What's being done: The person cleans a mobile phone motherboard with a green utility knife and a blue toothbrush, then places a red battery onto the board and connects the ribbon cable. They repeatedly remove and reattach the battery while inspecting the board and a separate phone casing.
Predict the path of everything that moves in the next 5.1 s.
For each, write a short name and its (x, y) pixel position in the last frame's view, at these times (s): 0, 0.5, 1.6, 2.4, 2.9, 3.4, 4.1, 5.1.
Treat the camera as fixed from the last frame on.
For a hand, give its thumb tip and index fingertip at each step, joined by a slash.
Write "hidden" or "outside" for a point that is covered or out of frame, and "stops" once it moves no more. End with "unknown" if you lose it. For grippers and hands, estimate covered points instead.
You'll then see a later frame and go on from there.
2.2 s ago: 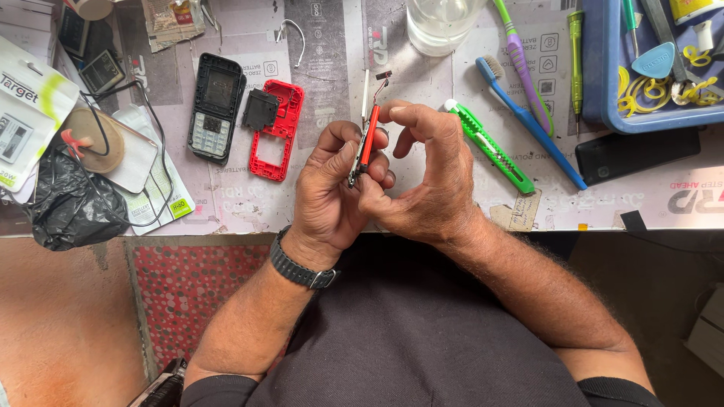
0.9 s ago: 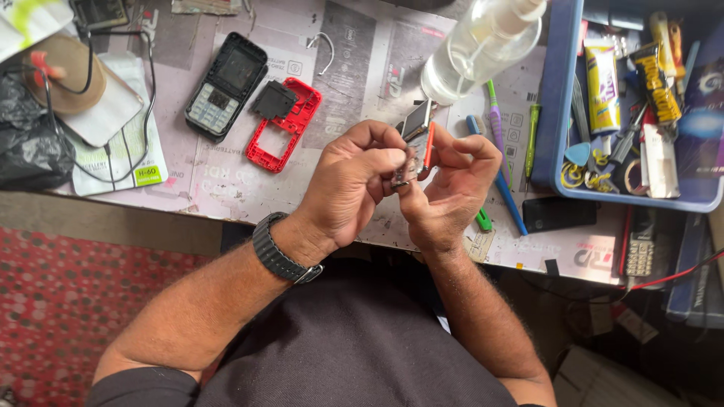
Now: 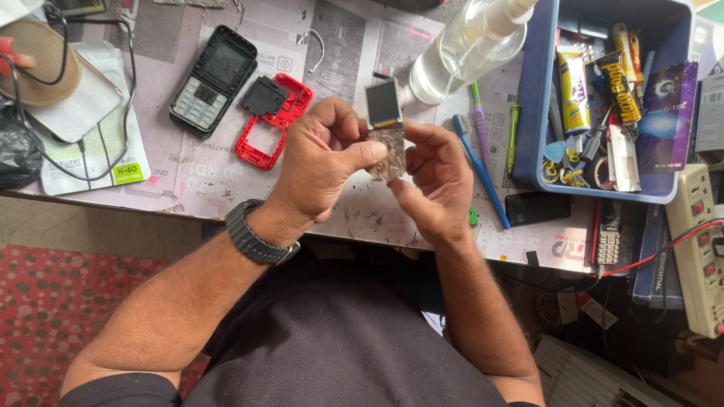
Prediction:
left hand: (381, 145)/(355, 135) (367, 152)/(346, 144) (367, 150)/(346, 141) (368, 154)/(348, 146) (368, 154)/(348, 146) (368, 157)/(348, 148) stops
right hand: (396, 178)/(413, 129) (392, 158)/(382, 149) (387, 156)/(383, 153) (385, 149)/(386, 157) (385, 148)/(385, 157) (385, 148)/(385, 158) (386, 149)/(388, 158) (394, 165)/(389, 159)

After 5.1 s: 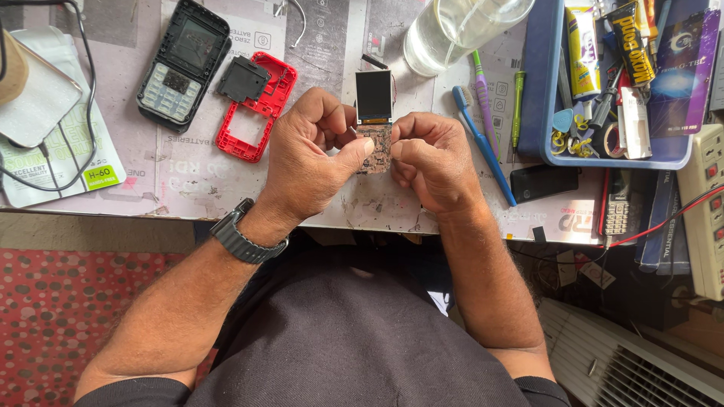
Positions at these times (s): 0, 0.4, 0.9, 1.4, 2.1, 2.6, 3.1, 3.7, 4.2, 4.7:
phone motherboard with screen: (374, 121) (375, 122) (379, 125) (380, 124) (381, 120) (384, 121) (389, 113) (383, 117) (377, 91) (347, 113)
black phone front casing with keypad: (184, 64) (184, 64) (184, 64) (184, 64) (184, 64) (184, 64) (184, 64) (184, 64) (184, 64) (155, 7)
right hand: (396, 147)/(391, 141) (397, 147)/(393, 143) (397, 142)/(400, 145) (396, 149)/(394, 141) (391, 146)/(394, 137) (391, 143)/(382, 131) (402, 137)/(386, 122) (410, 137)/(398, 129) (336, 112)/(350, 87) (98, 85)/(154, 38)

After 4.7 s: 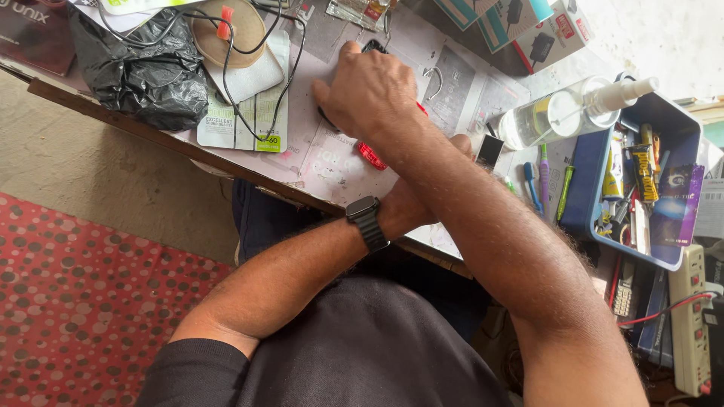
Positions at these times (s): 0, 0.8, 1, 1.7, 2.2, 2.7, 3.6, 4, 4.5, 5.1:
phone motherboard with screen: (488, 156) (493, 163) (492, 163) (490, 167) (477, 187) (481, 178) (485, 176) (488, 173) stops
black phone front casing with keypad: (371, 50) (338, 80) (336, 80) (345, 57) (490, 74) (520, 186) (511, 195) (503, 197) stops
black phone back cover: hidden (365, 139) (347, 111) stops
left hand: (490, 178)/(477, 164) (497, 172)/(480, 180) (493, 182)/(477, 163) (498, 190)/(474, 170) (476, 183)/(465, 175) (468, 188)/(461, 178) (474, 189)/(467, 173) stops
right hand: (314, 84)/(357, 67) (340, 122)/(366, 71) (346, 115)/(363, 84) (344, 84)/(359, 82) (518, 108)/(496, 96) (538, 222)/(526, 199) (522, 220)/(518, 212) (521, 220)/(512, 206) stops

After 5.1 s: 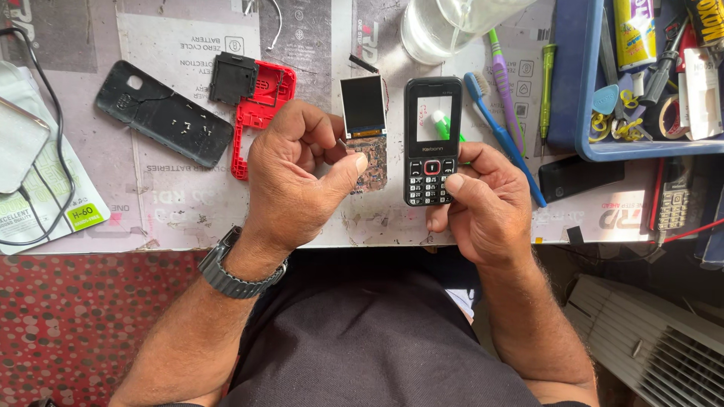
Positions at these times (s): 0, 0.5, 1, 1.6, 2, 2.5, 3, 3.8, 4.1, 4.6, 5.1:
phone motherboard with screen: (365, 133) (362, 136) (360, 139) (361, 137) (362, 137) (358, 140) (358, 137) (363, 139) (363, 139) (355, 146) (357, 143)
black phone front casing with keypad: (432, 141) (423, 141) (424, 144) (435, 190) (395, 193) (395, 193) (395, 193) hidden hidden hidden hidden
left hand: (361, 159)/(334, 146) (358, 159)/(330, 148) (357, 163)/(328, 151) (356, 160)/(326, 151) (359, 163)/(326, 151) (357, 162)/(325, 155) (351, 161)/(321, 156) (354, 162)/(324, 155) (353, 164)/(324, 157) (349, 166)/(320, 154) (352, 169)/(322, 162)
right hand: (453, 180)/(441, 152) (448, 178)/(432, 150) (448, 181)/(435, 153) (441, 222)/(452, 195) (402, 177)/(393, 162) (386, 170)/(376, 161) (382, 165)/(374, 161) (387, 157)/(383, 164) (386, 157)/(385, 166) (380, 162)/(377, 172) (381, 163)/(382, 170)

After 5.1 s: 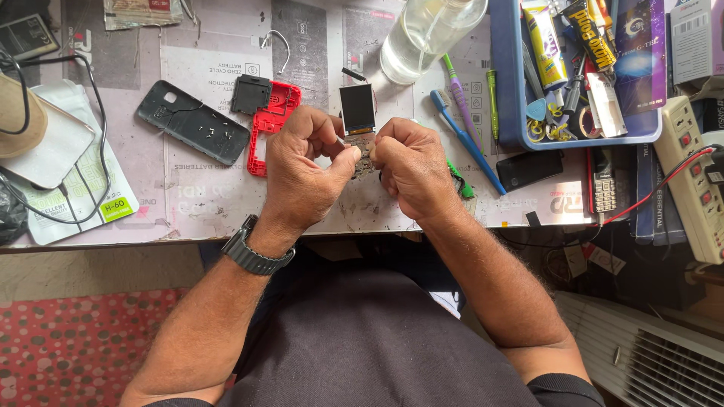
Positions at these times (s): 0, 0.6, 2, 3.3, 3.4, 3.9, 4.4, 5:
phone motherboard with screen: (360, 129) (359, 129) (360, 102) (380, 148) (379, 147) (374, 141) (367, 151) (364, 150)
red phone battery: hidden hidden hidden hidden hidden (389, 138) (373, 148) (372, 152)
left hand: (357, 148)/(335, 141) (356, 149)/(333, 140) (363, 150)/(348, 144) (373, 168)/(366, 149) (372, 165)/(367, 148) (369, 160)/(365, 139) (368, 157)/(368, 140) (358, 147)/(369, 137)
right hand: (378, 148)/(379, 153) (376, 147)/(375, 152) (192, 149)/(196, 115) (391, 160)/(386, 153) (392, 159)/(387, 152) (383, 157)/(378, 145) (385, 176)/(378, 141) (377, 186)/(382, 143)

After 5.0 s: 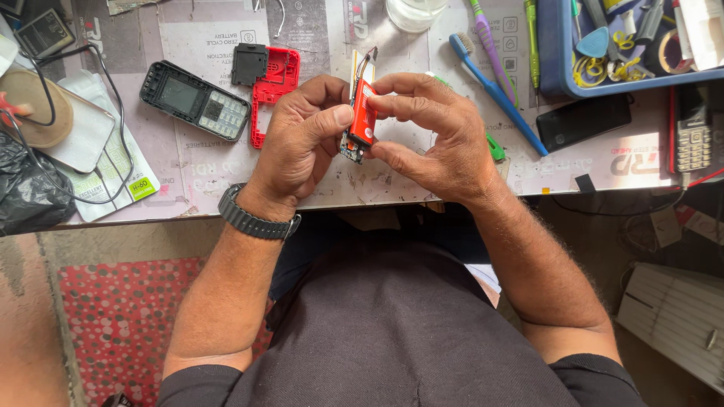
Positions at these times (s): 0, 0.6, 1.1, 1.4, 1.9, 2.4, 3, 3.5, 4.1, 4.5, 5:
phone motherboard with screen: (354, 111) (358, 103) (357, 105) (358, 106) (353, 102) (354, 97) (353, 94) stops
red phone battery: (363, 112) (366, 103) (375, 100) (380, 92) (369, 90) stops
left hand: (346, 108)/(361, 95) (347, 101)/(362, 90) (343, 100)/(362, 93) (340, 96)/(361, 90) (342, 92)/(364, 89) (345, 92)/(361, 86) (341, 89)/(358, 84) (343, 91)/(355, 83) (342, 89)/(352, 79) (342, 87)/(356, 82) (346, 88)/(360, 84)
right hand: (373, 151)/(371, 101) (370, 142)/(375, 91) (389, 134)/(383, 85) (395, 124)/(386, 80) (379, 125)/(376, 83) (373, 119)/(373, 82) (371, 120)/(373, 85) (370, 121)/(373, 89) (369, 133)/(375, 89) (367, 139)/(375, 87) (375, 125)/(377, 77)

